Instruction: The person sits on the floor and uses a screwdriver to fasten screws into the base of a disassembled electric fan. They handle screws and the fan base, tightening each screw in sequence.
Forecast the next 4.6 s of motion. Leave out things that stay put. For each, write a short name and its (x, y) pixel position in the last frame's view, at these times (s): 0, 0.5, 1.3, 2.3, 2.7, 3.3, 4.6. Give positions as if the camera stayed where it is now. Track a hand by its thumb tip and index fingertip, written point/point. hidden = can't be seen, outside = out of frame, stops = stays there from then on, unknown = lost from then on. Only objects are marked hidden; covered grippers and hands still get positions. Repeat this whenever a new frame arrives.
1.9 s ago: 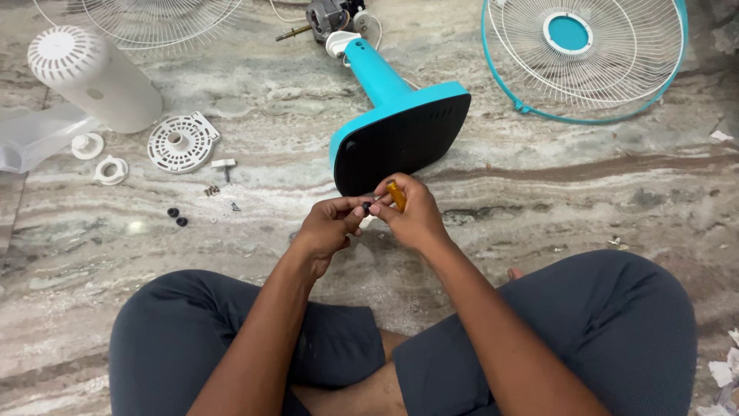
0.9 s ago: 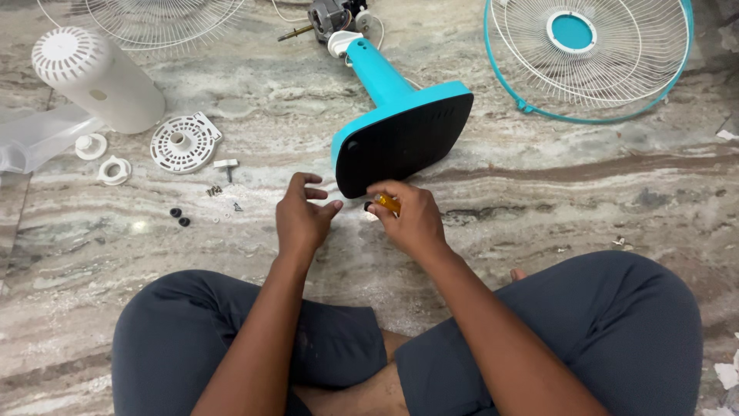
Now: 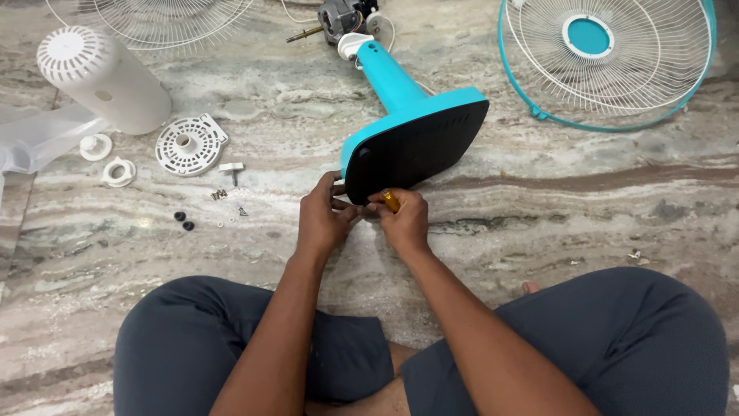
yellow-handled screwdriver: (390, 202) (387, 203) (390, 200) (398, 213) (383, 232) stops
right hand: (374, 204)/(373, 197) (378, 208)/(371, 198) (370, 204)/(376, 201) (404, 222)/(406, 220) (382, 245)/(389, 235) (382, 241)/(387, 232) (382, 241)/(389, 228)

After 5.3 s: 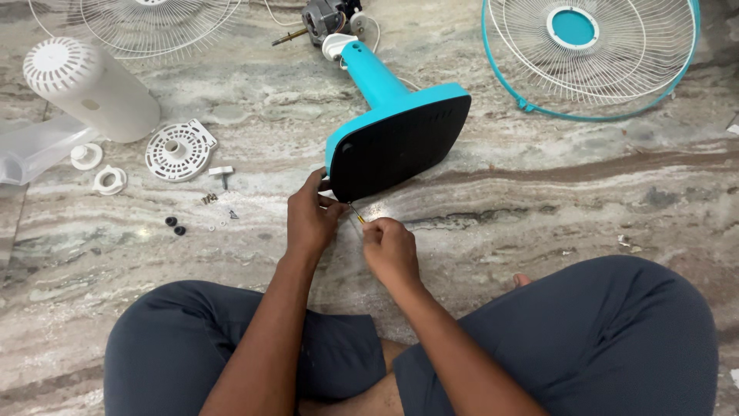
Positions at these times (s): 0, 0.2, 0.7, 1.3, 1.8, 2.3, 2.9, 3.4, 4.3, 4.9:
right hand: (368, 229)/(366, 229) (366, 242)/(367, 220) (362, 229)/(368, 227) (354, 242)/(361, 223) (359, 227)/(363, 229) (355, 234)/(366, 217) (355, 224)/(359, 227) (360, 224)/(366, 229) (354, 230)/(349, 235) (360, 228)/(368, 225)

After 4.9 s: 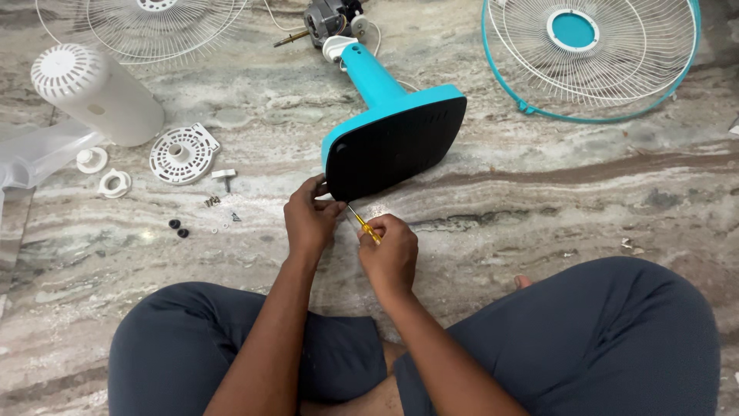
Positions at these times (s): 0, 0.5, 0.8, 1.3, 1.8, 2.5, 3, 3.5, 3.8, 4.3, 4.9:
right hand: (362, 233)/(369, 229) (362, 226)/(360, 234) (364, 223)/(373, 223) (363, 231)/(371, 231) (370, 217)/(356, 234) (364, 226)/(366, 224) (362, 219)/(359, 222) (357, 228)/(365, 225) (360, 218)/(360, 220) (361, 231)/(371, 218) (361, 227)/(360, 227)

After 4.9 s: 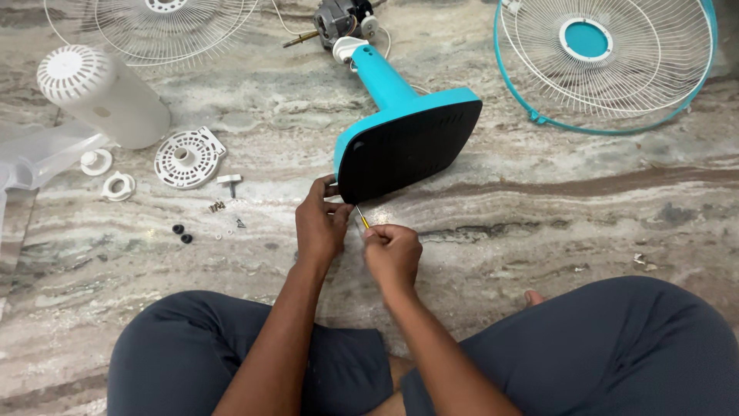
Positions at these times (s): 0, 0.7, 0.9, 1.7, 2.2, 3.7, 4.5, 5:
yellow-handled screwdriver: (366, 223) (371, 228) (370, 224) (373, 227) (366, 225) (374, 224) (390, 215) (371, 227)
left hand: (349, 207)/(337, 178) (348, 208)/(333, 173) (350, 209)/(334, 175) (345, 198)/(328, 178) (346, 197)/(342, 184) (349, 206)/(345, 193) (346, 209)/(332, 194) (355, 211)/(343, 193)
right hand: (368, 233)/(367, 233) (365, 231)/(374, 226) (364, 224)/(371, 225) (370, 234)/(377, 226) (362, 233)/(368, 229) (371, 229)/(378, 232) (393, 223)/(399, 218) (370, 243)/(377, 238)

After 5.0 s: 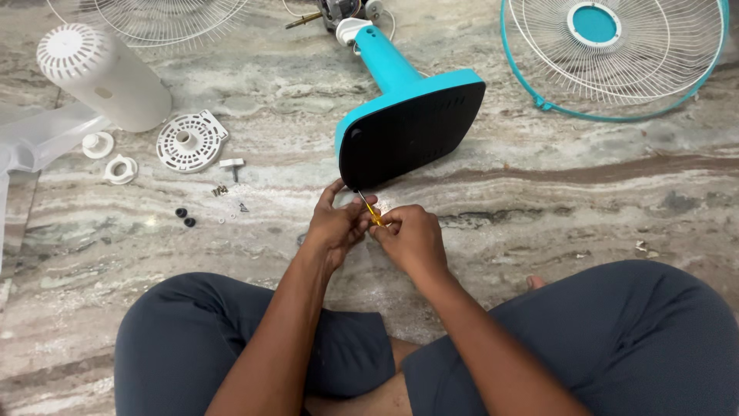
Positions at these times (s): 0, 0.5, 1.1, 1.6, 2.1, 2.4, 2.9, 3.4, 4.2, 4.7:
left hand: (358, 199)/(346, 181) (361, 203)/(344, 181) (361, 209)/(348, 178) (352, 197)/(346, 180) (349, 192)/(347, 180) (347, 191)/(348, 181) (350, 190)/(347, 181) (355, 190)/(349, 180) (349, 197)/(327, 189) (343, 202)/(330, 165)
right hand: (373, 231)/(380, 226) (367, 232)/(377, 222) (368, 235)/(382, 226) (367, 235)/(378, 228) (373, 222)/(374, 230) (377, 217)/(375, 231) (379, 218)/(384, 224) (385, 218)/(389, 223) (373, 231)/(385, 219) (372, 230)/(383, 218)

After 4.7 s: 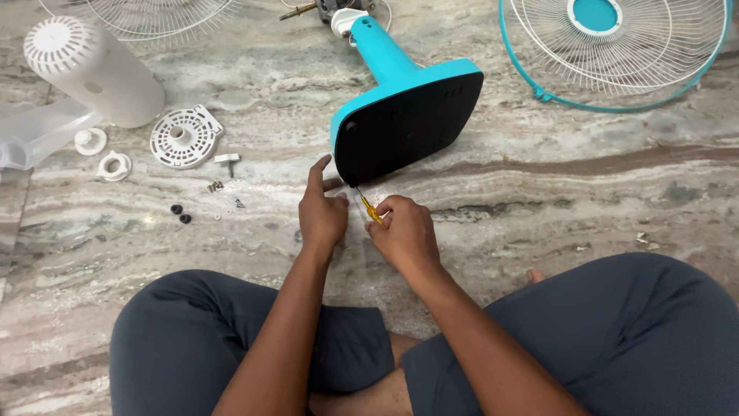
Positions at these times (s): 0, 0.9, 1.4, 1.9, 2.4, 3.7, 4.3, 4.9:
yellow-handled screwdriver: (371, 209) (369, 205) (371, 208) (388, 208) (381, 204) (366, 213) (365, 209) (365, 205)
black rubber foot: (353, 184) (354, 186) (355, 196) (355, 205) (354, 215) stops
left hand: (339, 197)/(325, 160) (343, 191)/(331, 161) (347, 191)/(336, 174) (355, 208)/(353, 201) (336, 194)/(330, 179) (341, 177)/(336, 161) (341, 173)/(333, 154) (343, 173)/(334, 155)
right hand: (368, 225)/(379, 213) (381, 209)/(378, 212) (381, 219)/(381, 216) (399, 228)/(399, 206) (382, 217)/(387, 207) (368, 219)/(359, 230) (358, 221)/(363, 232) (361, 214)/(360, 226)

